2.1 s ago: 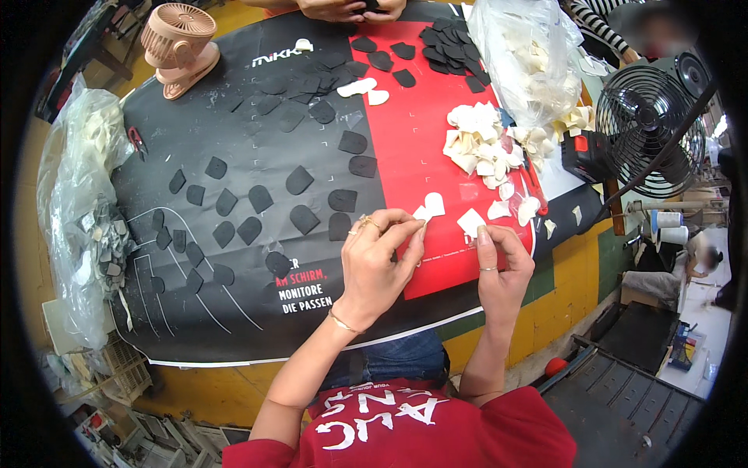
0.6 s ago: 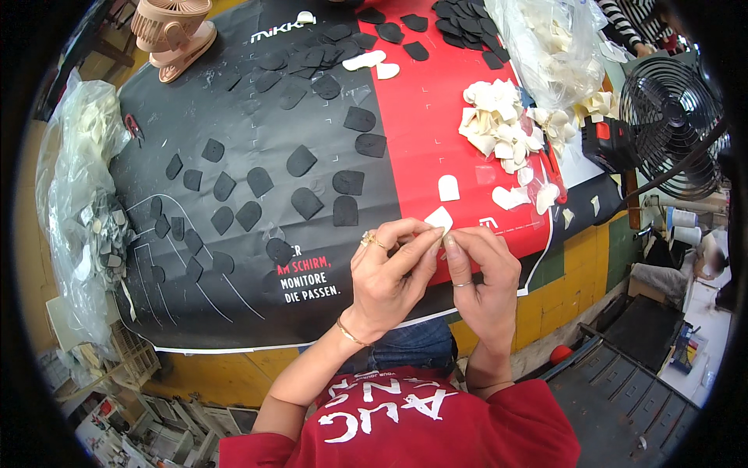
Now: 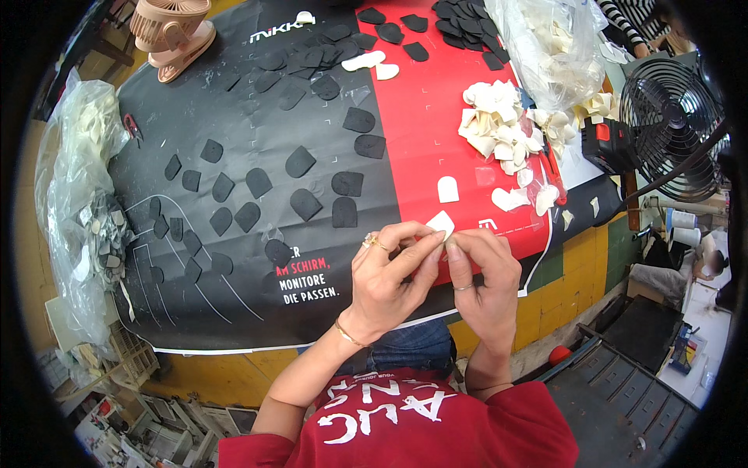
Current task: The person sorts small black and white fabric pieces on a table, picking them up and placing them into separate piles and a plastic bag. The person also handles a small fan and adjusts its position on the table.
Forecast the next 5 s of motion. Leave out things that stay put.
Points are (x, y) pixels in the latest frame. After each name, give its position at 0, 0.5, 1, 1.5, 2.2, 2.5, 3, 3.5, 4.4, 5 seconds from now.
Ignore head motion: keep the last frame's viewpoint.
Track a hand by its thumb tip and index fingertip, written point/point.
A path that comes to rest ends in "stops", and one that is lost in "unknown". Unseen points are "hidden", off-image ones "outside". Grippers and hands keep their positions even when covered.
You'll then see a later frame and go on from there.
white fabric piece: (441, 223) (442, 224) (470, 221) (467, 207) stops
white fabric piece: hidden hidden (421, 194) (437, 210) (432, 204) (434, 196) (402, 153) (427, 154) stops
white fabric piece: hidden hidden hidden hidden hidden hidden (448, 192) (446, 190) (436, 214) (433, 218)
left hand: (434, 251)/(439, 233) (434, 251)/(442, 233) (404, 212)/(405, 198) (427, 236)/(431, 217) (418, 223)/(422, 206) (430, 224)/(432, 206) (398, 183)/(396, 170) (435, 211)/(438, 194) (425, 241)/(430, 225) (420, 237)/(421, 223)
right hand: (448, 249)/(448, 237) (449, 249)/(451, 238) (474, 238)/(479, 238) (436, 240)/(439, 229) (440, 228)/(444, 224) (438, 223)/(443, 216) (435, 189)/(449, 187) (495, 205)/(510, 191) (446, 239)/(445, 228) (436, 241)/(441, 230)

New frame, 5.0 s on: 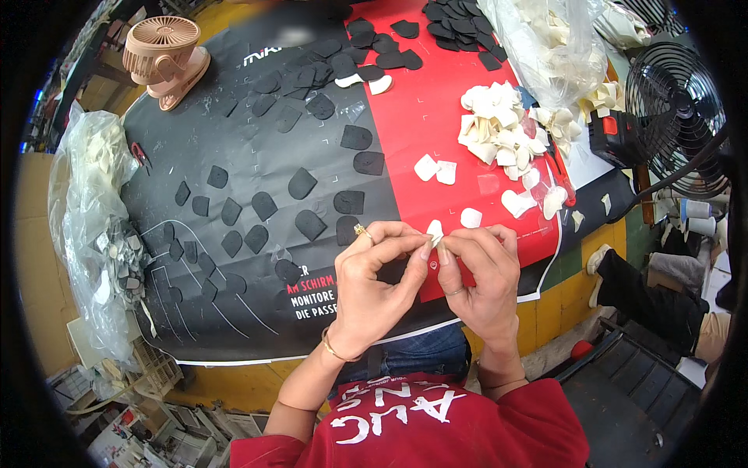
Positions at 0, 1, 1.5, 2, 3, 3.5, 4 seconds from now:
white fabric piece: (435, 232) (437, 203) stops
white fabric piece: hidden (429, 224) (429, 230) (422, 223) (415, 240) (356, 231) hidden
white fabric piece: hidden hidden hidden hidden (432, 243) (490, 255) (478, 251)
left hand: (423, 250)/(424, 237) (422, 253)/(426, 233) (420, 247)/(419, 234) (403, 243)/(402, 229) (424, 247)/(414, 222) (335, 218)/(339, 222) (406, 180)/(395, 156)
right hand: (440, 253)/(444, 242) (439, 251)/(441, 236) (437, 252)/(439, 240) (439, 257)/(443, 239) (435, 262)/(445, 249) (516, 246)/(500, 245) (485, 250)/(493, 240)

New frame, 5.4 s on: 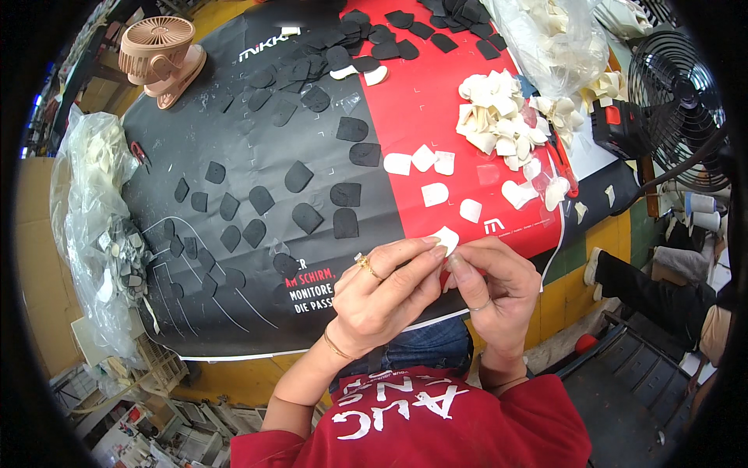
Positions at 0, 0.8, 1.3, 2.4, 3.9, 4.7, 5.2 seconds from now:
white fabric piece: (445, 241) (441, 236) (439, 233) (440, 252) (442, 241) (410, 208) (441, 234)
left hand: (433, 264)/(437, 247) (432, 259)/(434, 239) (426, 255)/(429, 238) (413, 251)/(428, 241) (428, 260)/(434, 237) (390, 221)/(390, 208) (421, 252)/(428, 234)

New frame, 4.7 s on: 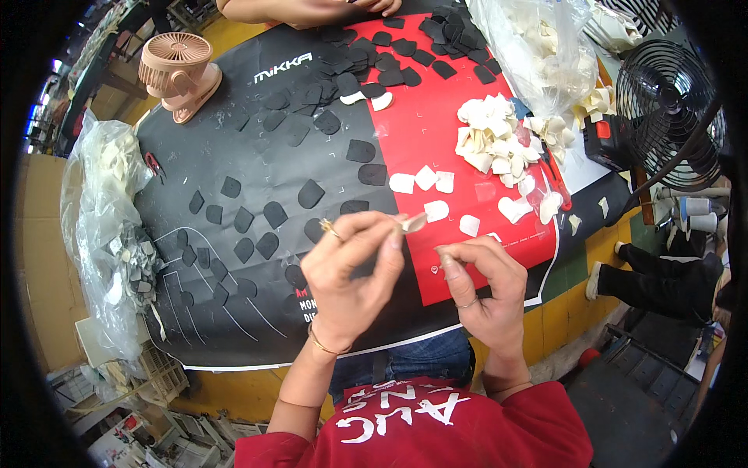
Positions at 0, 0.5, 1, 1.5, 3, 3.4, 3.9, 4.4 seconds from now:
white fabric piece: (414, 222) (442, 245) (444, 247) (448, 229) (428, 212) hidden hidden hidden
left hand: (396, 234)/(396, 222) (423, 262)/(429, 245) (433, 260)/(434, 243) (433, 237)/(427, 232) (432, 230)/(417, 238) (415, 230)/(410, 246) (420, 245)/(406, 259) (414, 248)/(411, 279)
right hand: (447, 262)/(448, 253) (442, 265)/(443, 255) (439, 264)/(446, 256) (436, 256)/(448, 248) (431, 227)/(438, 238) (399, 257)/(431, 255) (387, 299)/(434, 265) (407, 278)/(416, 278)

